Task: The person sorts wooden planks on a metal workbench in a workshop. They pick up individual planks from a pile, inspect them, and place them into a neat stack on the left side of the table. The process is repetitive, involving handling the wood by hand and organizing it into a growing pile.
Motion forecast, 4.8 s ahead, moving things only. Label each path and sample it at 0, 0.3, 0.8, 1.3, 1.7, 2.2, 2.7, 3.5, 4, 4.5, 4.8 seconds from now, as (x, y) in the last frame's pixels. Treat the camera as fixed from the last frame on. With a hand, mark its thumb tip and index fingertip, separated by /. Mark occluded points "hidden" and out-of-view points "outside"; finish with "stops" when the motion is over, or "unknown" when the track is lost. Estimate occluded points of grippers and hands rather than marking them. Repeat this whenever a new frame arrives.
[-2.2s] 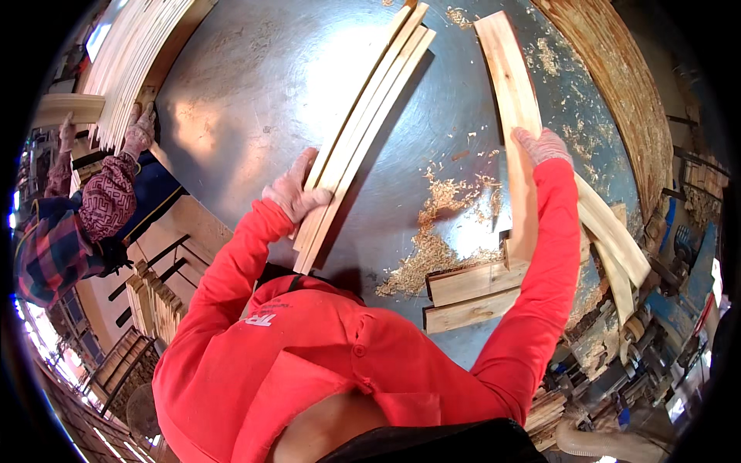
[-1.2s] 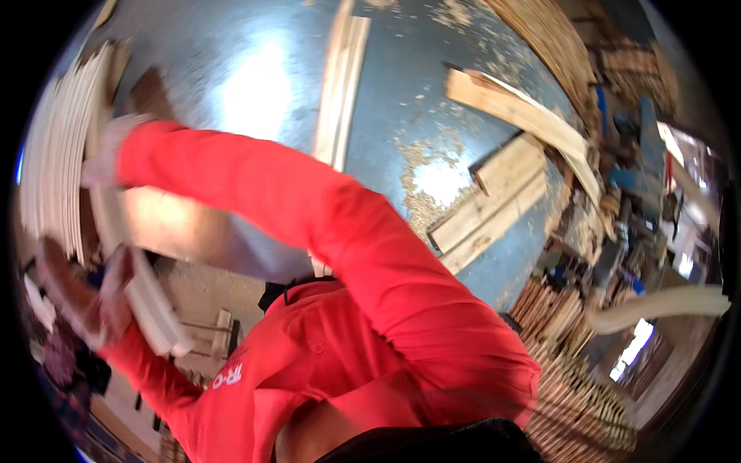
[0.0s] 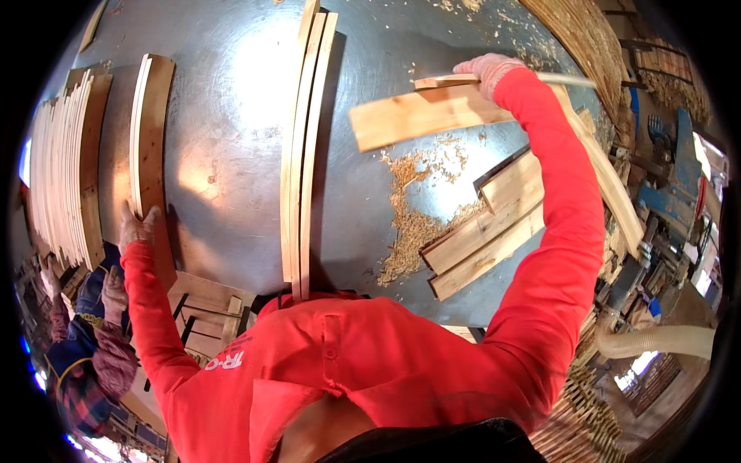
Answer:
bundle of wooden planks: (303, 150) (303, 150) (303, 150) (315, 213) (271, 175) (262, 163) (261, 139) (233, 135) (234, 125) stops
pale wooden plank: (152, 162) (142, 198) (142, 198) hidden hidden hidden hidden hidden hidden hidden hidden
pale wooden plank: (138, 160) (127, 198) hidden hidden hidden hidden hidden hidden hidden hidden hidden
pale wooden plank: (504, 80) (337, 175) (191, 144) (182, 223) (182, 223) hidden hidden hidden hidden hidden hidden
pale wooden plank: (446, 112) (446, 112) (423, 100) (330, 189) (283, 176) (274, 167) hidden hidden hidden hidden hidden
pale wooden plank: (604, 174) (604, 174) (604, 174) (604, 174) (497, 126) (421, 175) (298, 166) (242, 161) (244, 132) hidden hidden
yellowish wooden plank: hidden (589, 161) (589, 161) (589, 161) (589, 161) (589, 161) (479, 109) (411, 142) (384, 158) (411, 376) (412, 357)
pale wooden plank: hidden hidden hidden hidden hidden (515, 79) (515, 79) (515, 79) (515, 79) (509, 61) outside
left hand: (144, 207)/(123, 195) (293, 162)/(283, 75) (190, 226)/(177, 208) (344, 218)/(281, 164) (279, 216)/(232, 172) (374, 192)/(366, 177) (267, 230)/(220, 202) (232, 233)/(186, 209) (258, 232)/(218, 199) (440, 42)/(445, 8) (438, 27)/(403, 9)
right hand: (467, 85)/(462, 71) (320, 138)/(311, 130) (421, 85)/(460, 88) (331, 114)/(353, 100) (477, 121)/(503, 89) (402, 136)/(427, 99) (481, 130)/(497, 88) (421, 133)/(416, 124) (410, 140)/(402, 127) (443, 372)/(437, 376) (431, 356)/(426, 359)

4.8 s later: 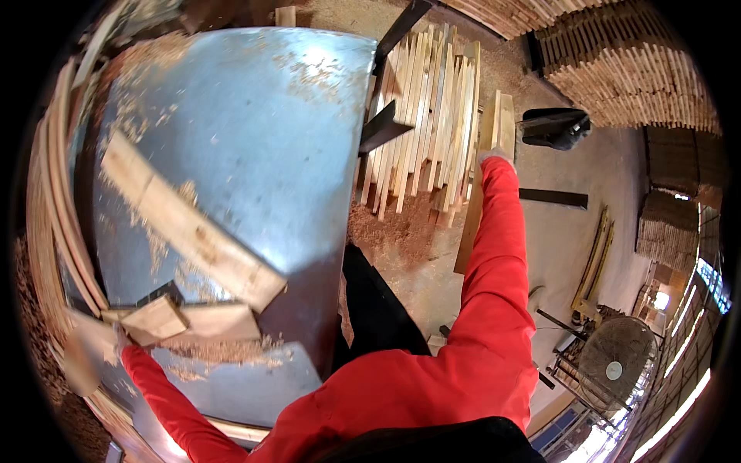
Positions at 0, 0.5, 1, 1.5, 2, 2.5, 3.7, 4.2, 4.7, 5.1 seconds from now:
yellowish wooden plank: (484, 179) (472, 147) hidden hidden hidden hidden hidden hidden hidden hidden
pale wooden plank: (93, 336) (118, 362) (161, 396) (192, 386) (230, 425) outside outside outside outside hidden
knotty wooden plank: (150, 322) (150, 322) (142, 297) (214, 354) (240, 409) hidden hidden hidden hidden hidden
bark-edged wooden plank: (203, 323) (203, 323) (203, 323) (203, 323) (198, 354) (179, 430) (249, 462) (251, 452) (222, 449) (187, 430)
pale wooden plank: hidden hidden hidden hidden (135, 380) (113, 359) (154, 419) (198, 404) (126, 334) (183, 417)
left hand: (117, 321)/(126, 335) (108, 325)/(123, 329) (209, 407)/(201, 365) (241, 376)/(238, 362) (285, 433)/(277, 440) (248, 461)/(245, 456) (286, 452)/(286, 449) (292, 452)/(288, 456) (270, 448)/(268, 449) (229, 421)/(232, 421)
right hand: (483, 151)/(492, 154) (474, 111)/(475, 118) (156, 257)/(114, 224) (220, 373)/(191, 347) (238, 343)/(186, 335) (116, 354)/(90, 374) (219, 456)/(220, 457) (204, 356)/(170, 361) (153, 290)/(111, 279) (180, 410)/(167, 384)

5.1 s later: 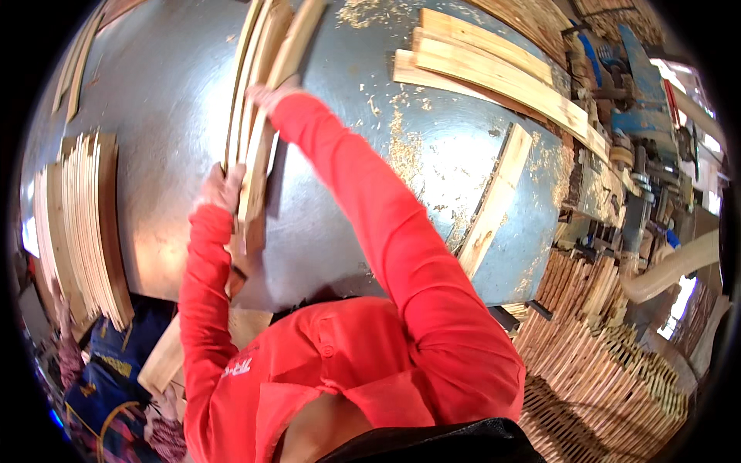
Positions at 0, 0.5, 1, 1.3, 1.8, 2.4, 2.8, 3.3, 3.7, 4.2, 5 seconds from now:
bark-edged wooden plank: (243, 98) (168, 155) (174, 172) (174, 172) (174, 172) hidden hidden hidden hidden hidden hidden
pale wooden plank: (272, 104) (183, 166) (203, 158) (203, 158) (203, 158) hidden hidden hidden hidden hidden hidden
pale wooden plank: (509, 83) (516, 163) (482, 209) (459, 240) stops
pale wooden plank: hidden (482, 82) (469, 80) (428, 129) (281, 155) (241, 159) (169, 205) (150, 202) stops
knotty wooden plank: hidden hidden hidden hidden (456, 100) (456, 100) (369, 83) (341, 96) (309, 129) (324, 121) (183, 171)
pale wooden plank: hidden hidden hidden hidden hidden hidden hidden (445, 71) (440, 74) (345, 127) (186, 172)
left hand: (239, 165)/(221, 161) (185, 243)/(165, 236) (415, 87)/(420, 43) (409, 129)/(388, 109) (284, 210)/(267, 209) (252, 212)/(225, 199) (186, 264)/(170, 250) (302, 210)/(276, 171) (294, 191)/(295, 178) (311, 192)/(290, 171) (169, 254)/(159, 250)
right hand: (264, 91)/(294, 80) (483, 208)/(522, 196) (454, 260)/(489, 238) (493, 183)/(521, 159) (411, 129)/(423, 95) (233, 137)/(254, 144) (357, 106)/(337, 60) (320, 170)/(296, 144) (458, 84)/(440, 58) (360, 99)/(345, 100) (191, 151)/(188, 148)

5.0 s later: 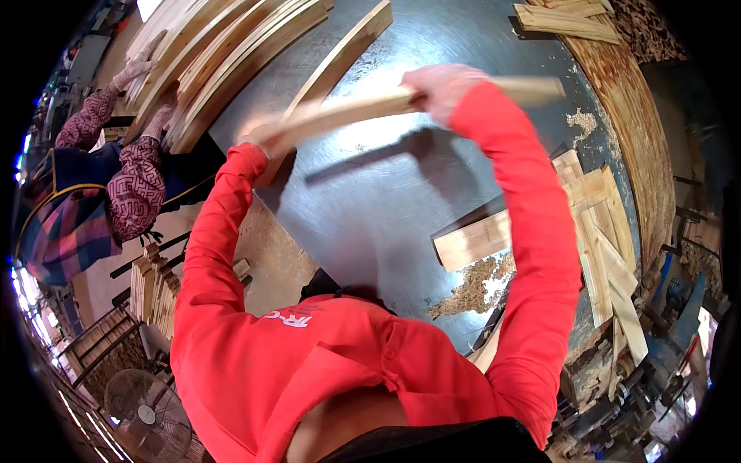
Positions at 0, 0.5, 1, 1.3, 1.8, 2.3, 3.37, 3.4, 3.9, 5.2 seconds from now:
bark-edged wooden plank: (556, 311) (556, 311) (556, 311) (541, 319) (520, 330) (503, 338) (502, 282) (508, 275) (465, 182) (457, 172)
pale wooden plank: (507, 341) (507, 341) (507, 341) (507, 341) (507, 341) (515, 337) (522, 289) (529, 284) (477, 194) hidden
pale wooden plank: (324, 81) (324, 79) (311, 92) (311, 92) (311, 92) (311, 92) (311, 92) (311, 92) (311, 92) hidden
knotty wooden plank: (388, 102) (327, 88) (325, 108) (325, 108) (325, 108) (325, 108) (325, 108) (325, 108) hidden hidden
pale wooden plank: (394, 108) (331, 94) (333, 117) (333, 117) (333, 117) (333, 117) (333, 117) (333, 117) hidden hidden
pale wooden plank: (498, 231) (526, 203) (472, 209) (538, 226) (544, 280) (452, 257) (518, 224) (519, 224) (467, 159) hidden
pale wooden plank: hidden (585, 223) (585, 223) (588, 227) (499, 245) (466, 262) (520, 224) (521, 225) (468, 163) hidden
pale wooden plank: hidden hidden hidden hidden hidden hidden hidden hidden (589, 186) (449, 175)
left hand: (288, 138)/(279, 125) (278, 158)/(271, 135) (471, 222)/(470, 206) (488, 191)/(483, 188) (513, 213)/(506, 199) (482, 204)/(478, 194) (483, 264)/(479, 244) (483, 263)/(479, 242) (455, 199)/(441, 142) (437, 217)/(430, 164)
right hand: (425, 104)/(421, 97) (473, 151)/(533, 155) (452, 224)/(495, 198) (571, 233)/(605, 217) (541, 242)/(541, 234) (471, 351)/(504, 354) (480, 301)/(511, 302) (475, 290)/(512, 293) (560, 177)/(590, 203) (478, 203)/(474, 194)

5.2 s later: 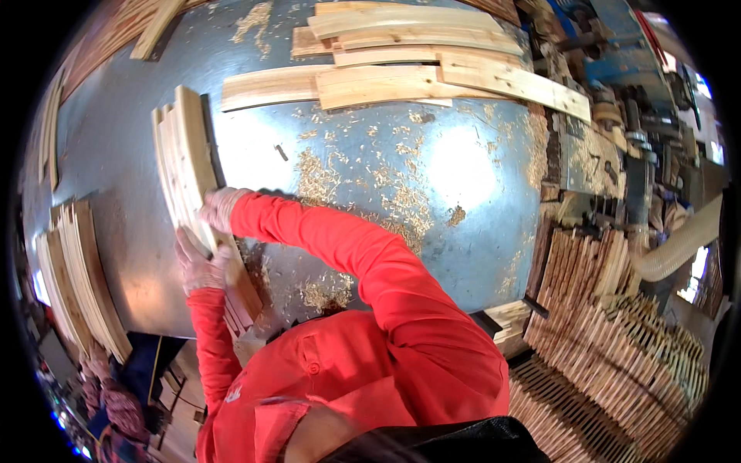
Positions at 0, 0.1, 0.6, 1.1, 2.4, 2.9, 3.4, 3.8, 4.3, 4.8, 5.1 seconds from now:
bark-edged wooden plank: (197, 203) (196, 200) (163, 232) (159, 245) (159, 245) hidden hidden hidden hidden hidden hidden
pale wooden plank: (211, 203) (210, 195) (180, 232) (212, 228) (212, 228) (212, 228) (212, 228) (212, 228) (212, 228) (244, 216) (263, 242)
pair of wooden planks: (515, 83) (515, 83) (488, 94) (366, 121) (287, 195) (175, 248) (217, 234) (194, 254) (188, 252) (168, 253) (168, 253)
knotty wooden plank: (284, 87) (284, 87) (284, 87) (284, 87) (284, 87) (301, 75) (294, 186) (286, 192) (319, 199) (297, 206) (283, 229)
left hand: (221, 242)/(177, 226) (223, 248)/(179, 233) (189, 299)/(150, 279) (330, 226)/(328, 210) (292, 273)/(246, 241) (215, 319)/(198, 294) (259, 298)/(228, 285) (231, 317)/(217, 299) (202, 313)/(192, 301) (267, 268)/(233, 246) (266, 259)/(268, 245)
right hand: (214, 207)/(219, 198) (244, 173)/(251, 157) (454, 113)/(444, 100) (475, 85)/(475, 49) (280, 197)/(294, 162) (294, 109)/(295, 57) (252, 125)/(271, 121) (247, 135)/(269, 129) (302, 167)/(304, 163) (284, 178)/(286, 160) (228, 200)/(249, 178)

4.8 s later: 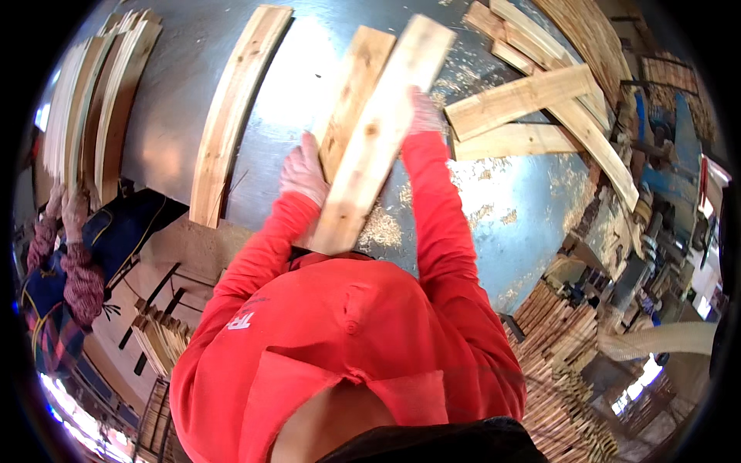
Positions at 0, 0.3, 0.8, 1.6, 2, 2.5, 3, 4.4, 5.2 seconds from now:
pale wooden plank: (347, 110) (358, 143) (463, 180) (349, 78) (333, 88) (296, 92) (170, 96) hidden hidden
knotty wooden plank: (382, 133) (364, 145) (462, 176) (466, 143) (343, 89) (322, 87) (183, 102) hidden hidden
pale wooden plank: (521, 98) (521, 98) (521, 98) (521, 98) (521, 98) (521, 98) (521, 98) (521, 98) (430, 58)
pale wooden plank: hidden hidden hidden (615, 137) (615, 137) (615, 137) (591, 71) (75, 121) (103, 71)
left hand: (327, 173)/(305, 135) (343, 162)/(350, 150) (323, 202)/(316, 158) (325, 145)/(300, 123) (302, 144)/(297, 129) (297, 153)/(273, 135) (170, 166)/(147, 156) (156, 147)/(172, 120) (112, 116)/(85, 112)
right hand: (396, 102)/(402, 89) (344, 87)/(362, 82) (363, 191)/(364, 168) (493, 175)/(498, 114) (374, 22)/(388, 29) (440, 72)/(490, 62) (513, 61)/(505, 35) (234, 96)/(238, 49) (379, 104)/(445, 100)

